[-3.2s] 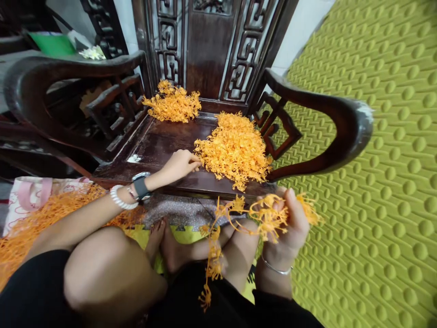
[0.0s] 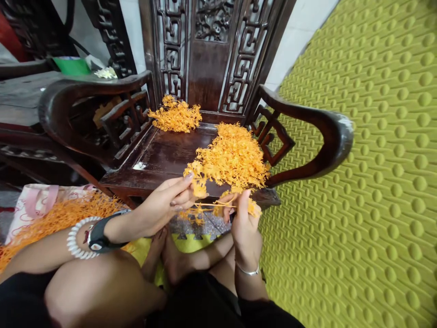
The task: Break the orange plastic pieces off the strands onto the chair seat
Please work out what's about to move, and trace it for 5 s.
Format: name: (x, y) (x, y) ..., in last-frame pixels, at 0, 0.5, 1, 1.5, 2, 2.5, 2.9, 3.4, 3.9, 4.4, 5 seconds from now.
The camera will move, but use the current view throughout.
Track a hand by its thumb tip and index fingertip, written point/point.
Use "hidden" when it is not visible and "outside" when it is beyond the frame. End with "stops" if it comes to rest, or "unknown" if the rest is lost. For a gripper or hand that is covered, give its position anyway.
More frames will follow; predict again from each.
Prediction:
orange plastic strand: (201, 200) (184, 186) (180, 179) (199, 231) (210, 269) (188, 244) (170, 243) (173, 229) (188, 221) (187, 217) (180, 192)
left hand: (199, 177)/(177, 201) (180, 175)/(179, 188) (181, 169)/(179, 172) (211, 218)/(202, 234) (219, 257)/(195, 270) (194, 222)/(181, 244) (183, 203)/(171, 222) (181, 193)/(178, 211) (200, 205)/(190, 219) (180, 194)/(171, 212) (183, 173)/(187, 174)
right hand: (243, 188)/(218, 202) (252, 142)/(248, 149) (225, 152)/(219, 142) (219, 185)/(218, 208) (335, 288)/(281, 267) (264, 158)/(255, 172) (229, 146)/(234, 145) (224, 140)/(229, 147) (199, 167)/(214, 182) unknown

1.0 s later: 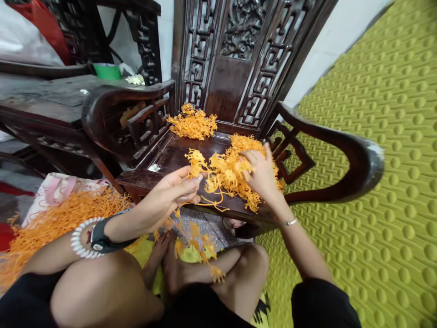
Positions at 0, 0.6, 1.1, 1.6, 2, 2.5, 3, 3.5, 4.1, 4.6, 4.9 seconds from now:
orange plastic strand: (201, 190) (212, 244) (226, 289) (205, 258) (184, 253) (188, 239) (204, 232) (206, 229) (199, 202) (198, 203) (200, 206)
left hand: (204, 180)/(201, 182) (225, 232)/(213, 248) (236, 277)/(209, 287) (212, 235)/(197, 256) (199, 214)/(186, 231) (198, 203)/(193, 221) (218, 218)/(205, 231) (201, 205)/(188, 221) (204, 184)/(207, 184) (198, 170)/(207, 174) (211, 186)/(201, 194)
right hand: (242, 166)/(236, 155) (236, 199)/(232, 222) outside/(301, 299) (289, 179)/(277, 191) (246, 160)/(250, 159) (242, 154)/(246, 161) (220, 180)/(232, 196) unknown

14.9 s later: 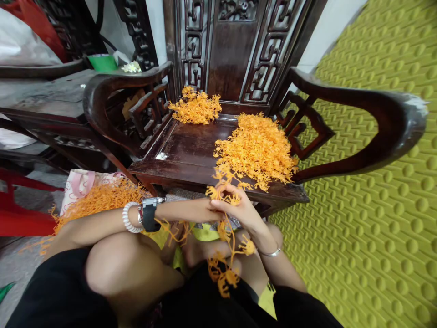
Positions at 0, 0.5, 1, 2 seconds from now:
orange plastic strand: (224, 223) (219, 206) (229, 237) (227, 247)
left hand: (224, 216)/(225, 222) (222, 192)/(224, 191) (241, 235)/(220, 240) (213, 238)/(189, 255)
right hand: (212, 202)/(216, 199) (241, 171)/(239, 179) (273, 208)/(276, 220) (400, 208)/(334, 226)

